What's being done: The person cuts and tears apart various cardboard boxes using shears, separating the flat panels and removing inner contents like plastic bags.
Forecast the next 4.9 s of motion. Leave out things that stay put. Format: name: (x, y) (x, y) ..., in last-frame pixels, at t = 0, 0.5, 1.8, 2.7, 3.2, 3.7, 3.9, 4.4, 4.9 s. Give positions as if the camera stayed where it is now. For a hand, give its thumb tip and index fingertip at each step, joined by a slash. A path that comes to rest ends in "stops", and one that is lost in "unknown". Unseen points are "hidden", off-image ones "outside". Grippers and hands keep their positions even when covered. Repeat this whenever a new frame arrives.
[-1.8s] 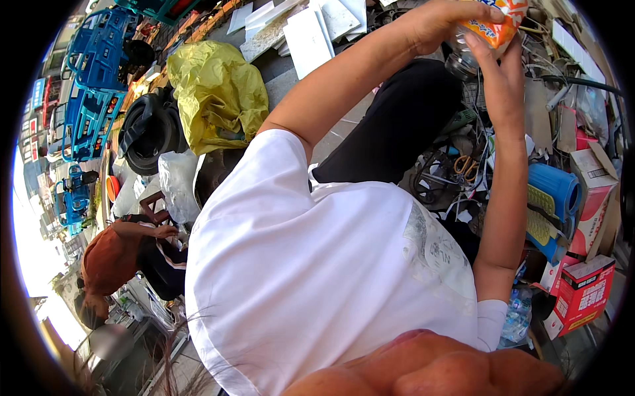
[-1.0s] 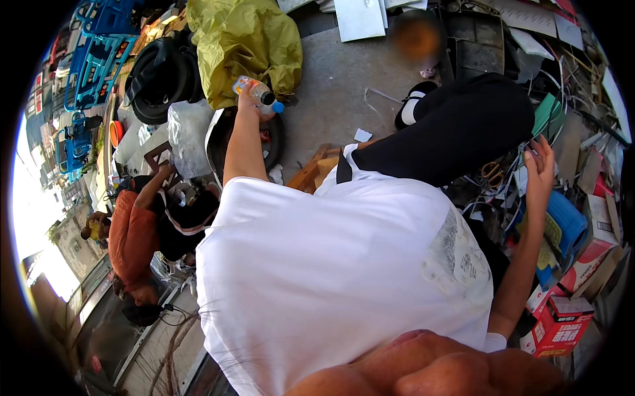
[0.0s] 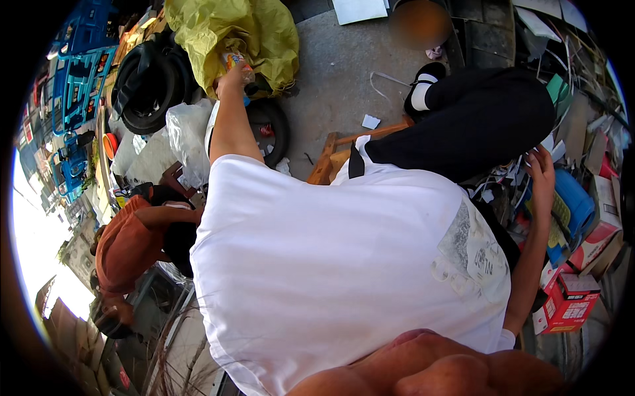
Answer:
plastic bottle with orange label: (238, 67) (251, 69) hidden hidden hidden hidden hidden hidden hidden
yellow plastic bag: (233, 40) (230, 39) (237, 32) (255, 21) (236, 29) hidden hidden hidden hidden
left hand: (243, 55)/(231, 67) (228, 53)/(225, 62) (302, 54)/(296, 50) (251, 41)/(241, 47) outside outside outside unknown
right hand: (535, 154)/(536, 142) (532, 160)/(533, 147) (514, 194)/(515, 186) (504, 187)/(506, 178) (484, 173)/(488, 165) (503, 186)/(507, 179) (507, 191)/(512, 184) (505, 196)/(514, 191) (503, 191)/(511, 184)

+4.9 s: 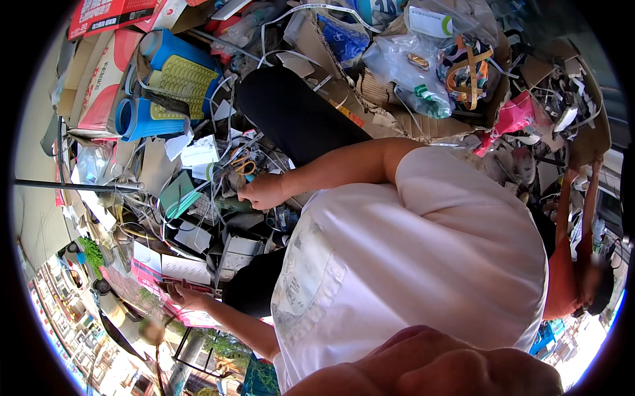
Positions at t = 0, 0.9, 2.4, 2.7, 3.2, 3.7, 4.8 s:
clear plastic bag with green print: (407, 73) (407, 73) (411, 69) (416, 57) (414, 69) (404, 78) (395, 68)
left hand: (175, 286)/(170, 282) (180, 273)/(176, 271) (174, 252)/(172, 248) stops
right hand: (256, 205)/(245, 200) (238, 99)/(231, 91) (387, 78)/(386, 61) (401, 66)/(398, 51) (359, 45)/(371, 27) (392, 20)/(393, 12) outside

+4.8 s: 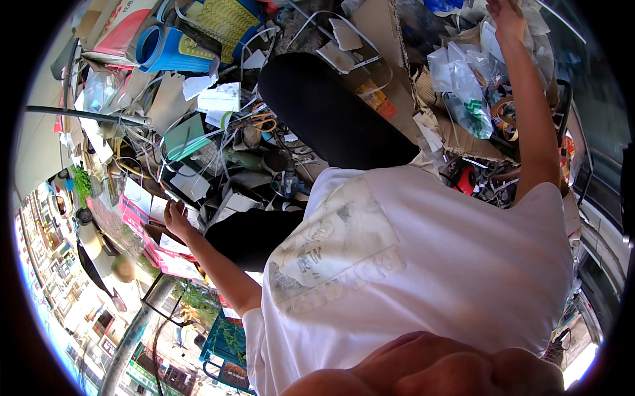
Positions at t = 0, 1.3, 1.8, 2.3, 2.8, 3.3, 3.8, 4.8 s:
red cardboard battery box: hidden hidden hidden hidden hidden outside (115, 257) (167, 263)
left hand: (170, 203)/(170, 199) (162, 150)/(176, 116) (171, 191)/(177, 176) (169, 194)/(173, 180) (165, 196)/(168, 183) (164, 191)/(168, 178) (170, 183)/(149, 195) (166, 190)/(162, 191)
right hand: outside (178, 162)/(156, 151) unknown

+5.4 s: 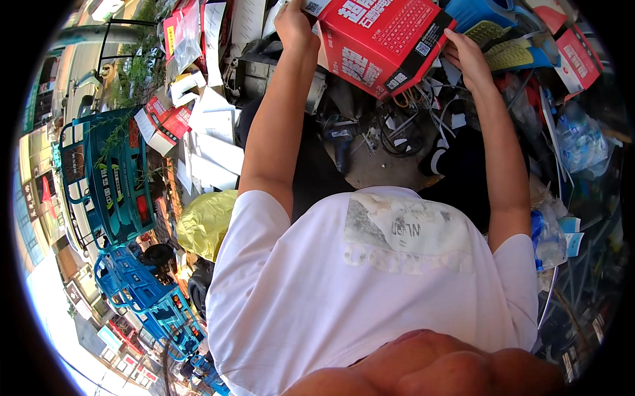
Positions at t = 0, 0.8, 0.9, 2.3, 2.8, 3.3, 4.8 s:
red cardboard battery box: (379, 42) (336, 17) (331, 16) outside outside (353, 11) (356, 34)
orange-handled shears: (407, 98) (407, 98) (404, 90) (452, 65) (459, 58) (441, 85) (443, 90)
left hand: outside (252, 8)/(260, 1) (250, 9)/(258, 2) (255, 12)/(261, 1) (284, 5)/outside (289, 23)/(266, 28) (349, 4)/outside
right hand: (450, 32)/(445, 29) (409, 100)/(413, 99) (408, 102)/(413, 101) (460, 64)/(421, 80) (453, 49)/(426, 70) (424, 65)/(416, 89) (420, 77)/(413, 100)

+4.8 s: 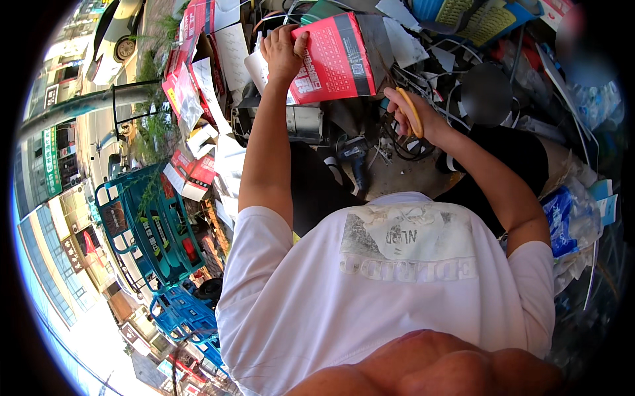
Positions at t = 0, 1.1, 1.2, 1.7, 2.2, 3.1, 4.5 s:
red cardboard battery box: (325, 59) (322, 58) (320, 57) (317, 54) (321, 52) (336, 55) (343, 70)
orange-handled shears: (404, 102) (389, 83) (385, 92) (382, 116) (394, 110) (400, 81) (390, 74)
left hand: (306, 34)/(296, 25) (292, 36)/(283, 34) (285, 37)/(279, 36) (280, 34)/(275, 34) (294, 29)/(282, 29) (307, 38)/(297, 40) (341, 28)/(336, 18)
right hand: (390, 88)/(394, 112) (381, 65)/(376, 97) (377, 79)/(373, 110) (368, 114)/(385, 131) (378, 104)/(393, 122) (386, 72)/(408, 78) (381, 65)/(390, 91)

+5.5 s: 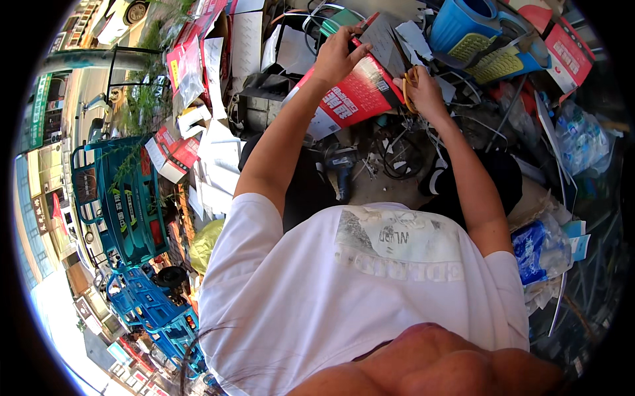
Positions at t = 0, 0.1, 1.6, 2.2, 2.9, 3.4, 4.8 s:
red cardboard battery box: (355, 84) (354, 85) (388, 106) (397, 63) (396, 59) (400, 65) (395, 61)
orange-handled shears: (408, 79) (409, 79) (399, 55) (395, 58) (418, 122) (418, 107) (412, 98)
left hand: (370, 48)/(357, 32) (370, 49)/(358, 31) (365, 57)/(370, 45) (374, 49)/(380, 30) (386, 64)/(389, 50) (389, 72)/(393, 59) (381, 72)/(383, 47)
right hand: (394, 79)/(408, 79) (398, 79)/(411, 76) (408, 59)/(420, 52) (414, 57)/(419, 45) (408, 119)/(408, 141) (411, 99)/(409, 123) (406, 87)/(404, 113)

